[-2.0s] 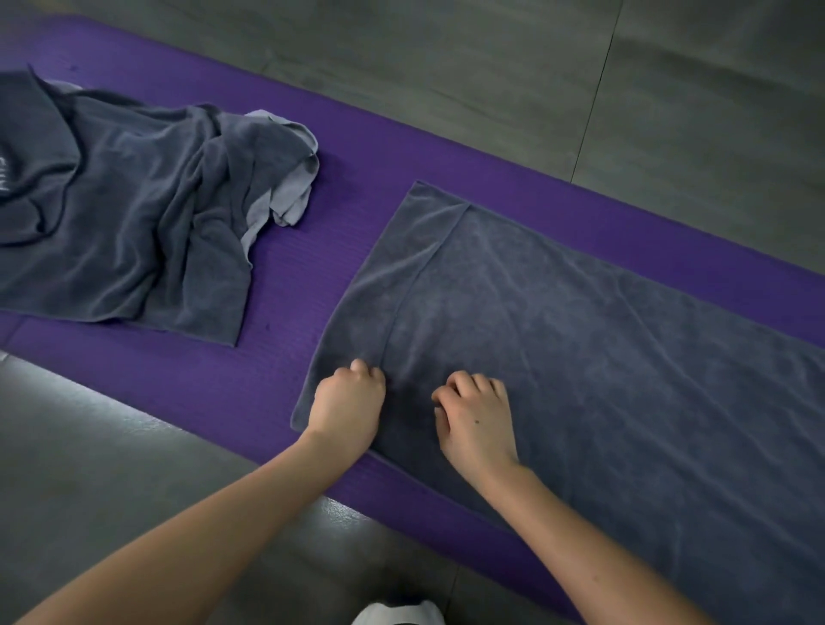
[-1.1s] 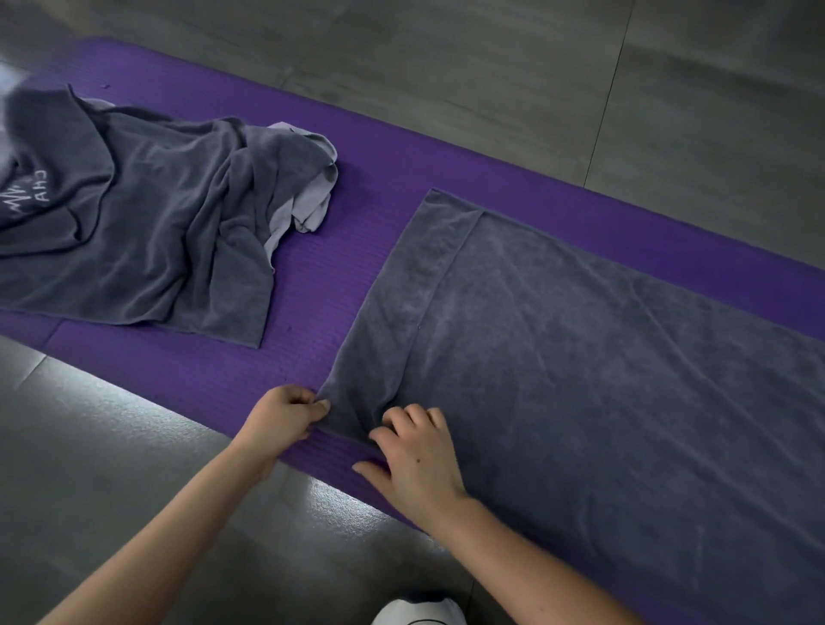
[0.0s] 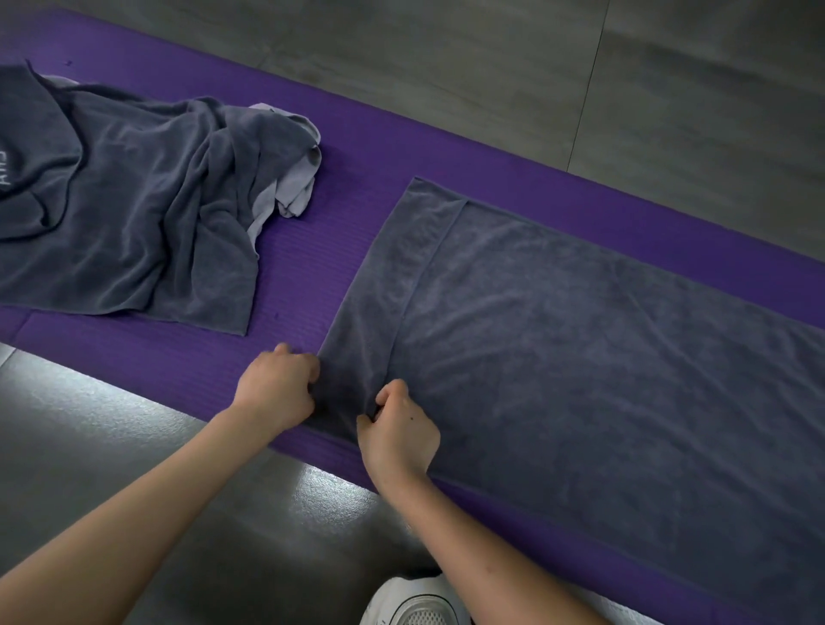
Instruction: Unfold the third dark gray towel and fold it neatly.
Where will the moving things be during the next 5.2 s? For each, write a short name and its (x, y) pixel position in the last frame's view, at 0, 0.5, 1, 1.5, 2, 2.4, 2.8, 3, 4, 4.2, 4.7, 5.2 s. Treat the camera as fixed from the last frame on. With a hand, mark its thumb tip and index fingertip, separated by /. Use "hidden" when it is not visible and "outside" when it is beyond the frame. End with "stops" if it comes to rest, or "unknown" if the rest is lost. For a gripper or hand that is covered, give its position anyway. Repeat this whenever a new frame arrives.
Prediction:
dark gray towel with white logo: (632, 412) (628, 407) (603, 385) (607, 377) (617, 396) (704, 421) (760, 436) (791, 445) (759, 449) (727, 430) (711, 429) (626, 386)
left hand: (306, 383)/(313, 373) (363, 339)/(366, 299) (368, 339)/(370, 333) (408, 304)/(403, 276) (507, 307)/(512, 273) (777, 423)/(794, 406) outside outside (785, 488)/(816, 508) (774, 479)/(799, 496) (711, 402)/(721, 402) (513, 414)/(515, 427)
right hand: (369, 407)/(380, 398) (401, 324)/(409, 325) (404, 330)/(415, 335) (418, 279)/(430, 288) (646, 420)/(648, 417) outside outside outside (818, 459)/(787, 420) (773, 430)/(739, 425) (803, 351)/(815, 344) (697, 245)/(709, 223)

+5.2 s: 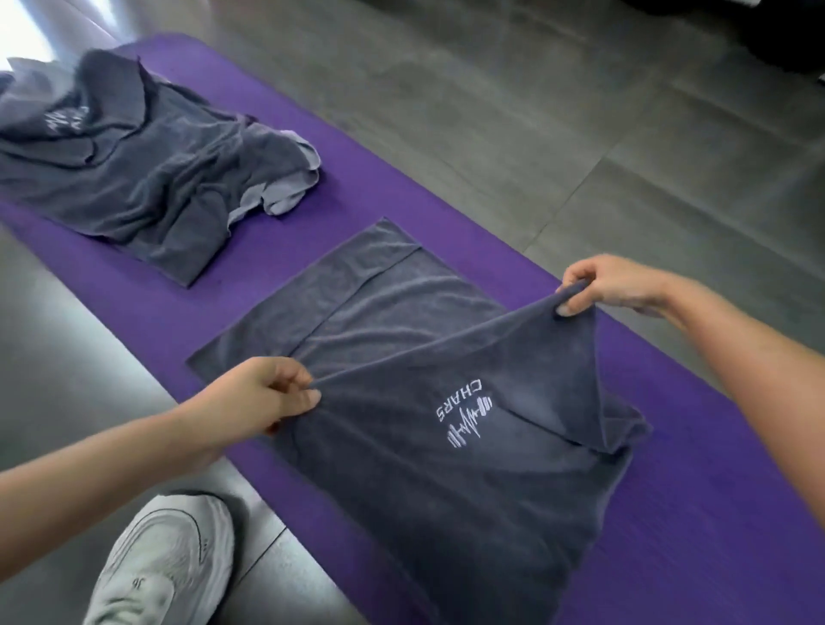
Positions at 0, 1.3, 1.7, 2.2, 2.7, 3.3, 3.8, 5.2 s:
dark gray towel with white logo: (438, 412) (373, 374) (382, 342) (382, 334) (426, 382) (482, 449) (485, 502) (477, 461)
left hand: (322, 395)/(312, 401) (203, 360)/(195, 359) (239, 250)/(235, 249) (324, 307)/(311, 299) (290, 446)/(281, 447) outside/(369, 571) (321, 570)/(333, 569) (442, 294)/(436, 289)
right hand: (553, 321)/(566, 304) (380, 238)/(400, 235) (473, 217)/(475, 231) (521, 378)/(535, 389) (610, 504)/(618, 512) (630, 597)/(647, 605) outside (630, 359)/(632, 364)

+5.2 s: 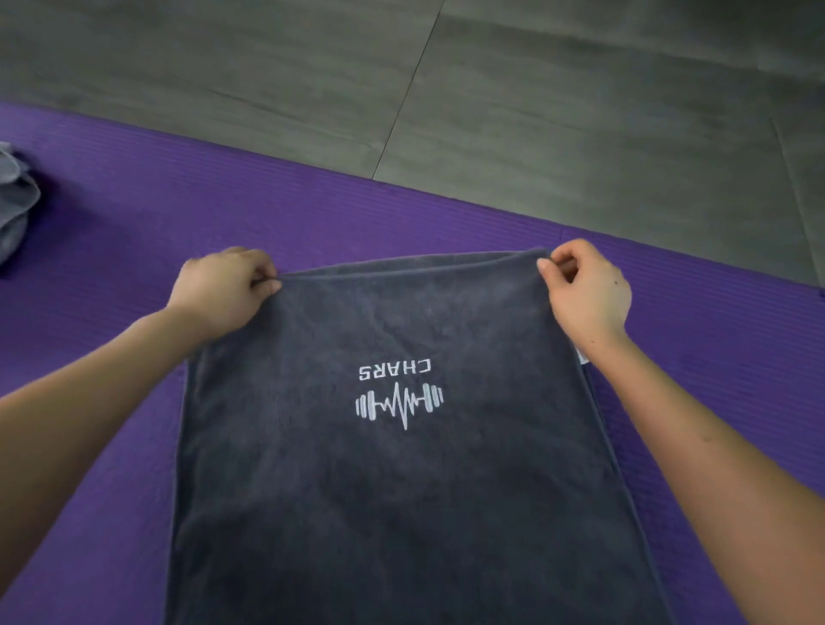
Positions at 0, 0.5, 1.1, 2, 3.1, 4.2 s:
dark gray towel with white logo: (406, 477) (411, 488) (413, 518) (416, 474) (390, 365) (456, 380)
left hand: (276, 277)/(268, 273) (284, 322)/(277, 297) outside (231, 468)/(220, 489) (273, 495)/(275, 445) (280, 296)/(250, 280)
right hand: (547, 256)/(552, 261) (504, 317)/(512, 290) outside (592, 420)/(580, 410) (524, 462)/(527, 411) (631, 336)/(633, 339)

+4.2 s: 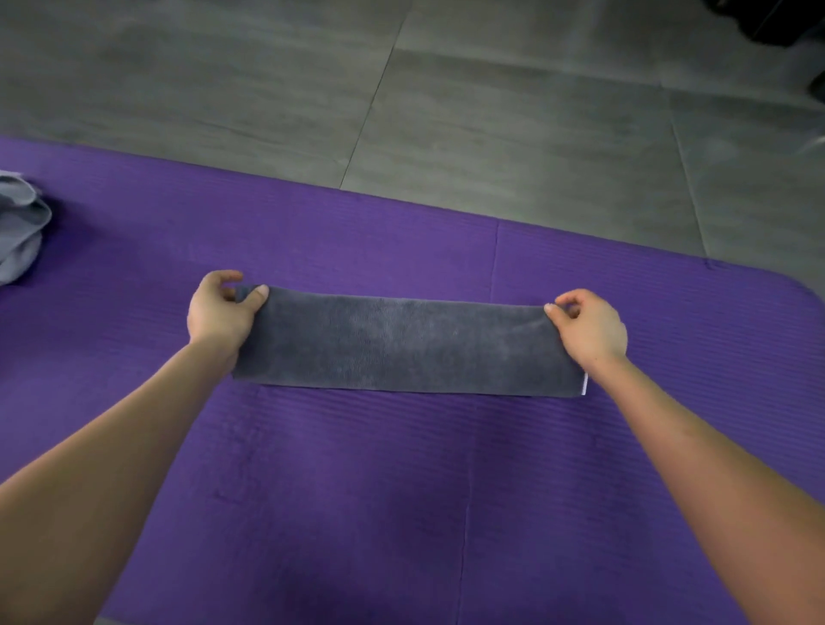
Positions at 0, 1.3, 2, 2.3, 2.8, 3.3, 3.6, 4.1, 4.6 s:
dark gray towel with white logo: (412, 344) (429, 393) (429, 400) (430, 390) (412, 351) (407, 342) (415, 369) (431, 388) (417, 359)
left hand: (265, 283)/(239, 273) (339, 410)/(382, 385) (455, 574)/(462, 548) (433, 500)/(438, 486) (382, 351)/(363, 342) (404, 447)/(423, 368) (412, 462)/(438, 391) (400, 395)/(390, 349) (361, 317)/(340, 339)
right hand: (549, 300)/(554, 304) (445, 594)/(416, 547) (497, 619)/(485, 521) (499, 498)/(497, 456) (441, 354)/(455, 354) (428, 439)/(424, 358) (487, 469)/(450, 407) (471, 352)/(465, 315) (444, 323)/(457, 347)

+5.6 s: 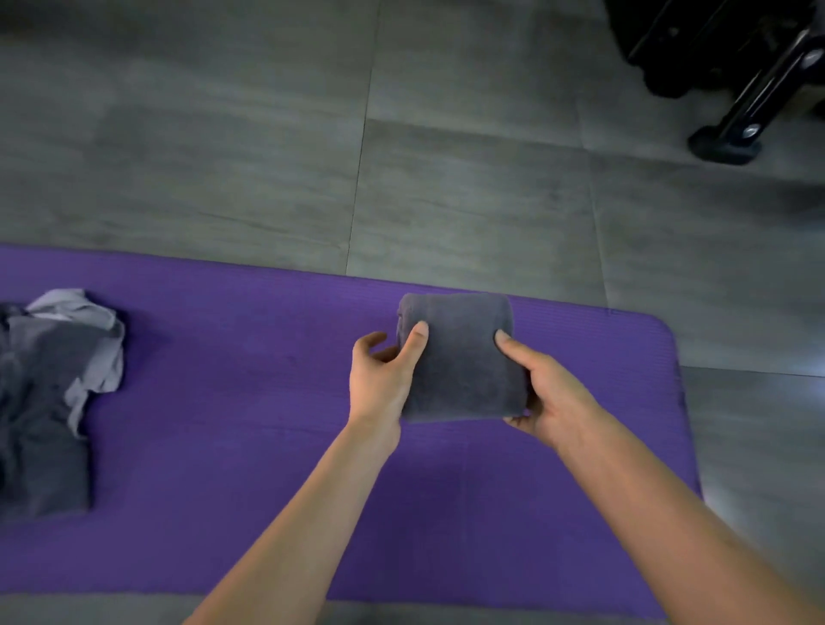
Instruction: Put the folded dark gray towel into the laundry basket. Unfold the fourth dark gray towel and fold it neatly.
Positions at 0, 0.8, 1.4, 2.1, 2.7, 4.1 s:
dark gray towel with white logo: (460, 357) hidden hidden hidden outside hidden

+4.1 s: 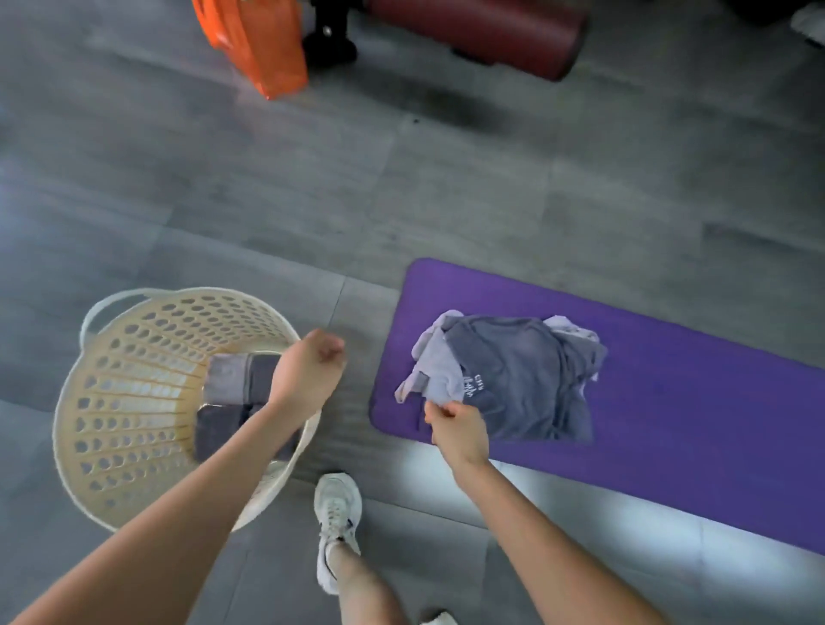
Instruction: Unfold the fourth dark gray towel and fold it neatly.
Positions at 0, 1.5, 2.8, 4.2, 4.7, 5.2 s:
dark gray towel with white logo: (516, 376) (519, 386) (756, 486) (724, 484) (727, 480) (746, 471)
left hand: (339, 350)/(343, 346) (581, 444)/(578, 435) (796, 452)/(788, 440) (763, 441)/(772, 435) (746, 426)/(738, 419) (741, 407)/(734, 402)
right hand: (429, 404)/(427, 428) (601, 431)/(599, 425) outside (770, 510)/(773, 491) outside/(817, 466) outside

